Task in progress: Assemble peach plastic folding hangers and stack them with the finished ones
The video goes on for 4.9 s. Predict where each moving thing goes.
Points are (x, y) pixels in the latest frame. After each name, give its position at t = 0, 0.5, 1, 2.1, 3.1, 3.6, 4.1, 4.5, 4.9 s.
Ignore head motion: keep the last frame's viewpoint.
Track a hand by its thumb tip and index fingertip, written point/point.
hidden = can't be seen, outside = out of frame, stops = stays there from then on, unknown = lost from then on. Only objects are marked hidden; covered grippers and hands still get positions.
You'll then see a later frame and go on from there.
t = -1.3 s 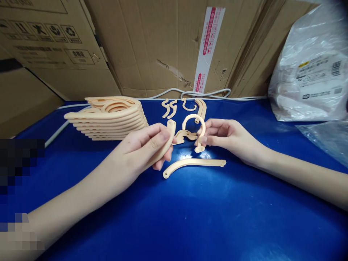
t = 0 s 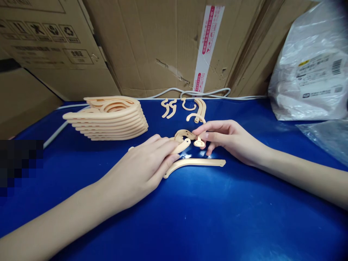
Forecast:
peach hanger arm: (177, 149) (181, 151) (182, 150) (185, 151) (185, 152) (184, 152) (185, 151) (188, 153) (179, 149)
left hand: (179, 154)/(183, 155) (180, 157)/(187, 156) (179, 156)/(187, 151) (177, 158)/(193, 148) (175, 158)/(189, 147) (175, 157)/(186, 148) (175, 156)/(185, 150) (178, 159)/(189, 150) (179, 154)/(182, 149)
right hand: (198, 137)/(193, 134) (199, 139)/(195, 135) (199, 139)/(195, 137) (199, 141)/(195, 143) (198, 142)/(195, 143) (198, 142)/(196, 143) (198, 140)/(196, 143) (196, 140)/(194, 143) (198, 137)/(196, 139)

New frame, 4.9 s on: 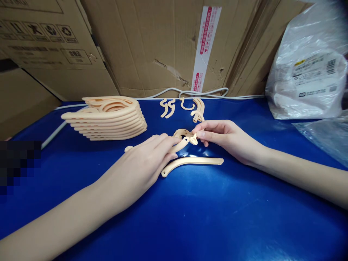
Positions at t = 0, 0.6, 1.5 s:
peach hanger arm: (177, 147) (186, 157) (184, 151)
left hand: (177, 152)/(180, 148) (179, 161)/(189, 154) (176, 160)/(186, 151)

